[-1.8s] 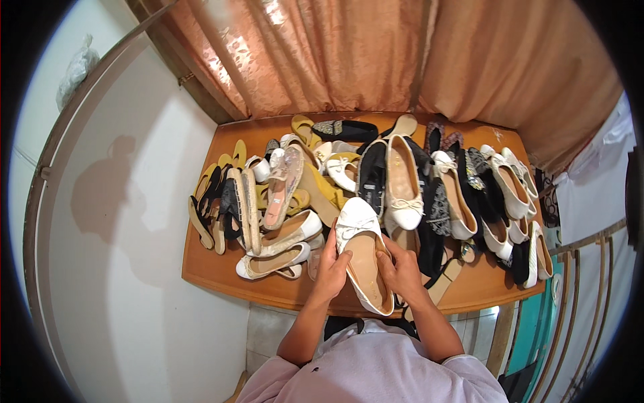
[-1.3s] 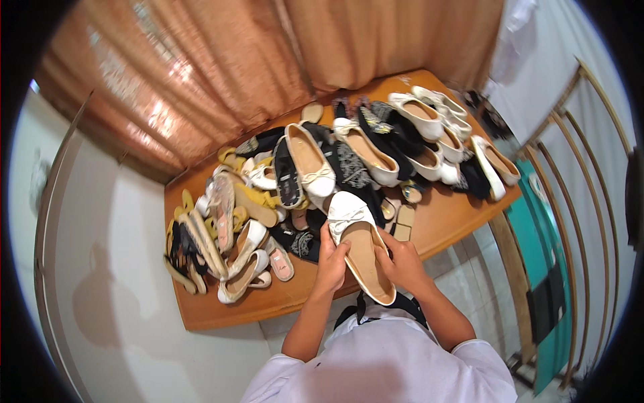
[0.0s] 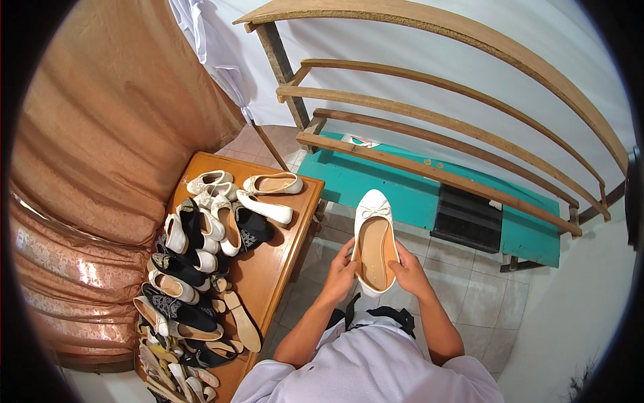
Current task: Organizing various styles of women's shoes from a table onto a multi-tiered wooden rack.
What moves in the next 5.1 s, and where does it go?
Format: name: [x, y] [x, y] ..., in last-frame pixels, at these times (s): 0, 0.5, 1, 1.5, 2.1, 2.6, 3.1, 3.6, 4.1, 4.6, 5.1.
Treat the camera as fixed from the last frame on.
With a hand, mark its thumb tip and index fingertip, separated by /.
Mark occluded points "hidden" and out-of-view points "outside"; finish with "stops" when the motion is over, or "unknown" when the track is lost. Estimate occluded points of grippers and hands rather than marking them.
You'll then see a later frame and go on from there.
white ballet flat with bow: [374, 243] [372, 198] [340, 139] [325, 124] [320, 122] [319, 122] stops
white ballet flat with cream bow: [274, 183] [274, 183] [274, 183] [274, 183] [274, 183] [274, 183] [274, 183] [271, 184] [246, 182] [226, 253] [219, 266]
left hand: [359, 263]/[357, 239] [360, 214]/[355, 195] [330, 154]/[328, 143] [313, 137]/[314, 136] [306, 134]/[305, 136] [305, 133]/[305, 133] [289, 136]/[287, 133] [268, 218]/[269, 215] [257, 239]/[251, 237] [219, 260]/[220, 255] [210, 274]/[203, 271]
right hand: [390, 262]/[387, 238] [382, 219]/[383, 196] [346, 155]/[353, 143] [330, 141]/[336, 133] [321, 139]/[333, 134] [322, 136]/[333, 130] [335, 137]/[339, 131] [299, 194]/[291, 185] [286, 198]/[281, 194] [236, 252]/[222, 228] [224, 249]/[215, 241]

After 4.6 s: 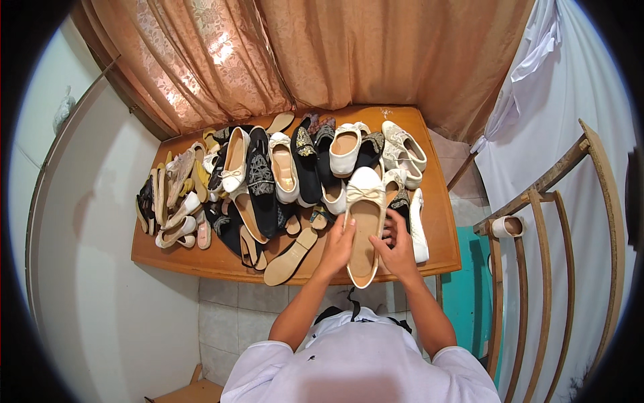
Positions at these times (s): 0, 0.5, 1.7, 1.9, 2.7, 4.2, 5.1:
white ballet flat with cream bow: [364, 227] [348, 226] [347, 233] [359, 242] [475, 271] [507, 253] [513, 248]
left hand: [351, 219]/[354, 213] [331, 218]/[328, 205] [335, 214]/[335, 205] [350, 220]/[352, 212] [476, 258]/[479, 250] [499, 250]/[506, 238] [475, 244]/[479, 240]
right hand: [373, 239]/[388, 210] [368, 222]/[369, 205] [369, 227]/[372, 217] [379, 237]/[384, 228] [474, 283]/[473, 282] [497, 257]/[494, 261] [485, 276]/[486, 276]

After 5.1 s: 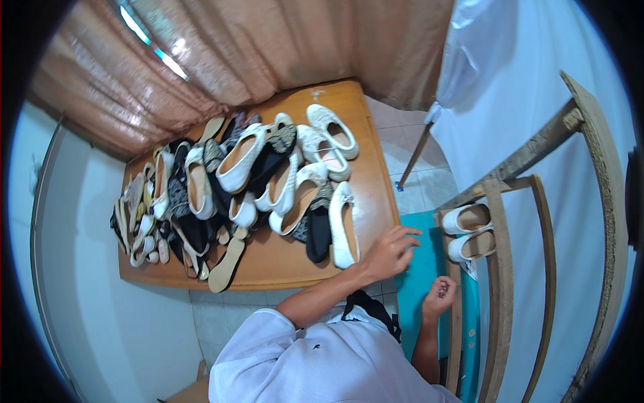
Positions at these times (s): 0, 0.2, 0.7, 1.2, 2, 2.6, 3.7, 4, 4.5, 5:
white ballet flat with bow: [241, 157] [241, 157] [241, 157] [241, 157] [243, 161] [292, 254] [445, 325] [456, 308] [477, 278] [481, 271]
left hand: [409, 250]/[415, 245] [322, 244]/[326, 240] [208, 270]/[211, 267] [228, 196]/[229, 189] [238, 189]/[232, 172] [275, 276]/[277, 256] [420, 326]/[436, 312] [437, 308]/[448, 295] [463, 280]/[471, 272] [464, 270]/[470, 267]
right hand: [437, 279]/[438, 279] [387, 270]/[387, 268] [282, 259]/[280, 258] [271, 176]/[277, 168] [256, 194]/[266, 171] [291, 291]/[320, 264] [421, 341]/[446, 331] [438, 324]/[458, 316] [457, 294]/[464, 292] [462, 282]/[472, 283]

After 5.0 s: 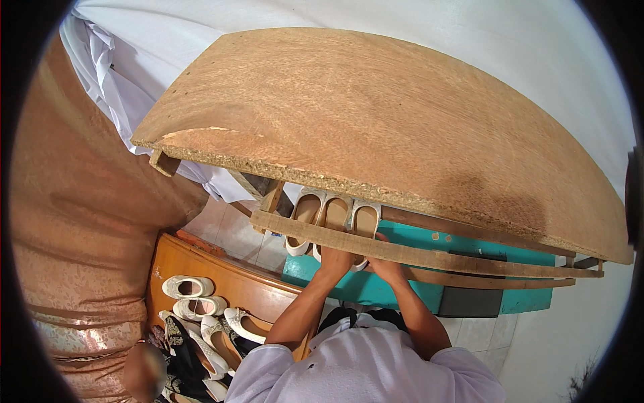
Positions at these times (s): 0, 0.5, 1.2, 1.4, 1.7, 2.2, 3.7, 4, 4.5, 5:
white quilted ballet flat: [250, 325] [250, 325] [250, 325] [250, 325] [250, 325] [250, 325] [228, 381] [239, 379] [246, 382] [253, 381]
left hand: [354, 245]/[353, 238] [348, 247]/[349, 238] [334, 265]/[333, 258] [311, 293]/[311, 287] [290, 345]/[289, 341] [278, 373]/[275, 369] [237, 397]/[224, 388] [248, 400]/[226, 387] [255, 400]/[232, 389] [261, 399]/[241, 389]
right hand: [366, 249]/[376, 235] [361, 249]/[373, 234] [382, 250]/[385, 241] [372, 263]/[370, 257] [344, 301]/[340, 298] [300, 343]/[291, 339] [241, 387]/[231, 380] [243, 384]/[241, 379] [246, 382]/[250, 381] [253, 380]/[258, 378]

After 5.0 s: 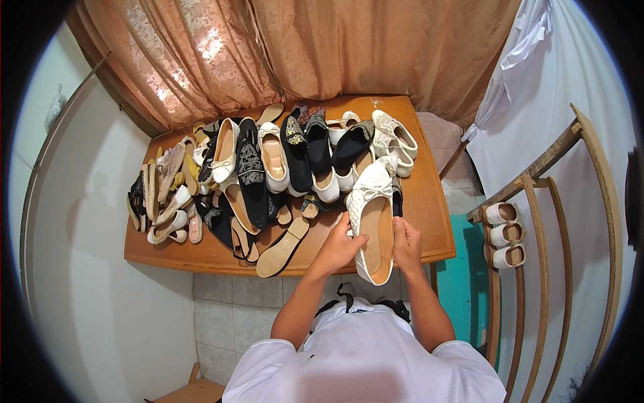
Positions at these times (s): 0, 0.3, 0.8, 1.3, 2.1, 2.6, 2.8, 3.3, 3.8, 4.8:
white quilted ballet flat: [372, 223] [385, 227] [410, 236] [457, 278] [491, 302] [490, 293] [485, 289] [489, 285] [483, 282] [508, 279]
left hand: [367, 236]/[363, 211] [379, 239]/[377, 214] [404, 246]/[405, 224] [451, 280]/[461, 263] [492, 298]/[493, 296] [498, 292]/[499, 274] [499, 288]/[500, 271] [500, 274]/[507, 263] [496, 276]/[505, 262] [503, 271]/[509, 263]
right hand: [391, 221]/[388, 226] [398, 229]/[397, 227] [424, 241]/[423, 233] [464, 283]/[465, 283] [491, 311]/[491, 310] [487, 300]/[491, 300] [481, 296]/[486, 297] [483, 290]/[481, 294] [473, 290]/[481, 293] [498, 289]/[509, 289]

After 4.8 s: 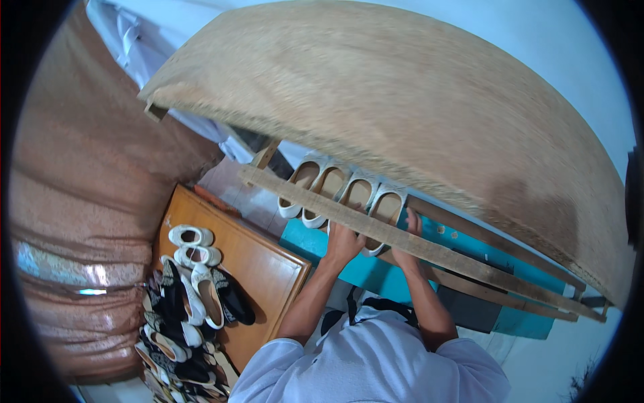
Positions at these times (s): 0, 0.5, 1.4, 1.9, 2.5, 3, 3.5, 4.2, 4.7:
white ballet flat with cream bow: [152, 362] [152, 362] [152, 362] [152, 362] [152, 362] [151, 362] [148, 375] [178, 400] [177, 395]
left hand: [362, 226]/[361, 213] [266, 271]/[265, 263] [202, 358]/[199, 354] [190, 364]/[188, 361] [188, 380]/[188, 377] [174, 366]/[178, 362] [168, 390]/[167, 384] [166, 386]/[167, 379] [165, 375]/[174, 373]
right hand: [391, 227]/[404, 211] [325, 255]/[320, 253] [214, 319]/[210, 319] [188, 326]/[185, 327] [166, 357]/[162, 357] [165, 365]/[163, 365] [158, 352]/[154, 348] [192, 387]/[190, 382] [198, 383]/[195, 377]

